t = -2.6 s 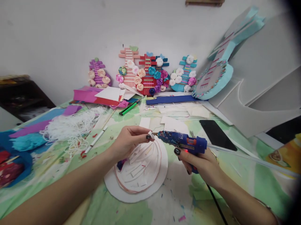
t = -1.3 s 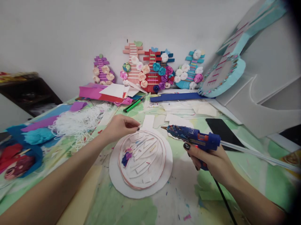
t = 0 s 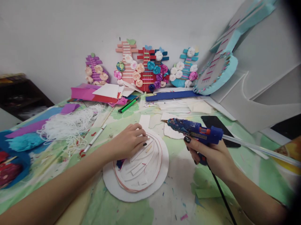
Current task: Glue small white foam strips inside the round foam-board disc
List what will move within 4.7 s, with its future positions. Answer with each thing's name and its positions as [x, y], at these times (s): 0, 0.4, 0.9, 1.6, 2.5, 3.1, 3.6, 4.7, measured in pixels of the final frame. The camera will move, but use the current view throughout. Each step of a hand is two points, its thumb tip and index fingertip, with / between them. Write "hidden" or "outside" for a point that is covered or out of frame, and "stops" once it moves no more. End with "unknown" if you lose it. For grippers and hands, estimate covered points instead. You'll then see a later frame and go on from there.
blue hot glue gun: [198, 132] [216, 121] [229, 117] [195, 134] [194, 134] [205, 130] [201, 131] [201, 130]
small white foam strip: hidden hidden hidden [153, 124] [153, 126] [140, 152] [151, 171] [153, 173]
left hand: [145, 143]/[151, 142] [152, 136]/[154, 139] [180, 128]/[177, 127] [153, 124]/[151, 126] [151, 127]/[152, 129] [142, 154]/[144, 149] [150, 175]/[157, 171] [159, 211]/[161, 181]
right hand: [185, 139]/[192, 150] [201, 127]/[203, 136] [211, 122]/[211, 134] [186, 141]/[190, 154] [182, 142]/[188, 154] [192, 137]/[189, 146] [190, 139]/[187, 146] [189, 138]/[188, 146]

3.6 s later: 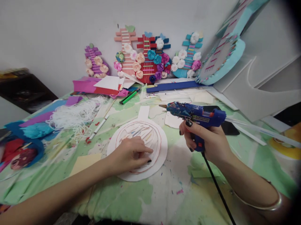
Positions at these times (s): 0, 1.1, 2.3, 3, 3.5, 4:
blue hot glue gun: [198, 116] [197, 115] [249, 95] [195, 119] [193, 119] [193, 119]
left hand: [150, 158]/[156, 155] [157, 186]/[159, 163] [185, 128]/[190, 132] [155, 115]/[159, 108] [153, 114]/[158, 108] [148, 114]/[153, 109]
right hand: [186, 123]/[184, 130] [185, 123]/[185, 130] [229, 100]/[221, 111] [186, 126]/[186, 137] [182, 129]/[184, 138] [183, 125]/[187, 137]

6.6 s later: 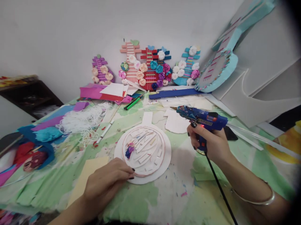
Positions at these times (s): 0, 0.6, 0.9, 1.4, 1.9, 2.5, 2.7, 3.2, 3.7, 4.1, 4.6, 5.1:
blue hot glue gun: [203, 119] [203, 119] [203, 119] [200, 119] [204, 119] [207, 118] [207, 118] [219, 112] [213, 115] [218, 115] [219, 117] [222, 117]
round foam-board disc with neck: [143, 153] [143, 153] [143, 153] [149, 154] [149, 145] [135, 84] [130, 75] [150, 99] [164, 113] [168, 109] [169, 108] [171, 105]
left hand: [127, 175]/[134, 178] [96, 151]/[90, 129] [114, 141]/[116, 139] [130, 137]/[124, 133] [128, 126]/[128, 130] [108, 87]/[110, 88] [104, 80]/[106, 81] [123, 98]/[123, 101] [138, 103]/[140, 105] [146, 116]/[156, 119] [159, 133]/[163, 139] [150, 127]/[150, 130]
right hand: [192, 125]/[192, 131] [191, 124]/[191, 131] [192, 125]/[192, 131] [190, 126]/[190, 133] [191, 125]/[191, 132] [194, 124]/[192, 132] [195, 124]/[191, 133] [196, 120]/[198, 120] [191, 122]/[197, 121] [195, 119]/[203, 119] [195, 120]/[204, 120] [198, 119]/[206, 120]

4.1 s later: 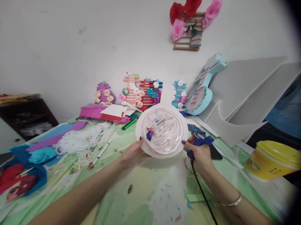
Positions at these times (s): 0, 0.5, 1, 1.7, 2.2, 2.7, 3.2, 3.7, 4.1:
blue hot glue gun: [199, 137] [200, 139] [202, 138] [198, 139] [208, 135] [211, 132] [263, 200] [286, 203] [293, 209]
round foam-board disc with neck: [162, 131] [162, 130] [164, 128] [161, 132] [136, 145] [136, 158] stops
plain white foam-board cutout: [170, 142] [170, 142] [170, 142] [170, 142] [170, 142] [170, 142] [170, 142] [173, 140] [170, 135]
left hand: [143, 136]/[152, 139] [154, 152]/[157, 159] [146, 147]/[146, 150] [128, 132]/[131, 130] [121, 141]/[119, 140] [119, 159]/[108, 162] [154, 145]/[153, 145] [179, 151]/[176, 141] [176, 144]/[172, 140]
right hand: [184, 140]/[190, 140] [183, 141]/[191, 141] [185, 140]/[192, 140] [182, 141]/[190, 141] [191, 135]/[198, 136] [199, 135]/[204, 138] [260, 213]/[264, 214] [287, 213]/[299, 216] [230, 180]/[233, 170]

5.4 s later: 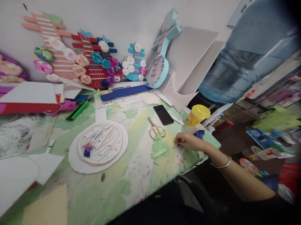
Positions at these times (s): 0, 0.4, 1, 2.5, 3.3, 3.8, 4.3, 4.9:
right hand: [180, 143]/[177, 145] [176, 147]/[172, 146] [176, 147]/[172, 147] [137, 129]/[130, 131] [128, 128]/[125, 128] [125, 130]/[123, 130] [161, 143]/[159, 145] [157, 164]/[156, 166]

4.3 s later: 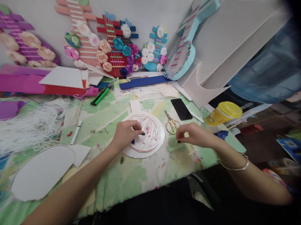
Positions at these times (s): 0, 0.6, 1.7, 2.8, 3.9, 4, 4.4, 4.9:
gold-handled scissors: [171, 124] [171, 124] [171, 124] [171, 124] [171, 121] [171, 122] [174, 121] [160, 138]
light green paper strip: [177, 148] [177, 148] [177, 148] [173, 143] [143, 129] [141, 128] [135, 127] [139, 124]
left hand: [143, 131]/[141, 132] [139, 133]/[144, 131] [139, 131]/[142, 127] [136, 143]/[133, 145] [135, 133]/[136, 136] [133, 131]/[134, 135] [130, 129]/[130, 133] [132, 129]/[132, 134]
right hand: [180, 139]/[178, 140] [172, 158]/[172, 160] [161, 127]/[156, 128] [179, 144]/[173, 143] [172, 125]/[173, 125] [172, 126]/[173, 124] [175, 126]/[179, 113] [158, 147]/[157, 142]

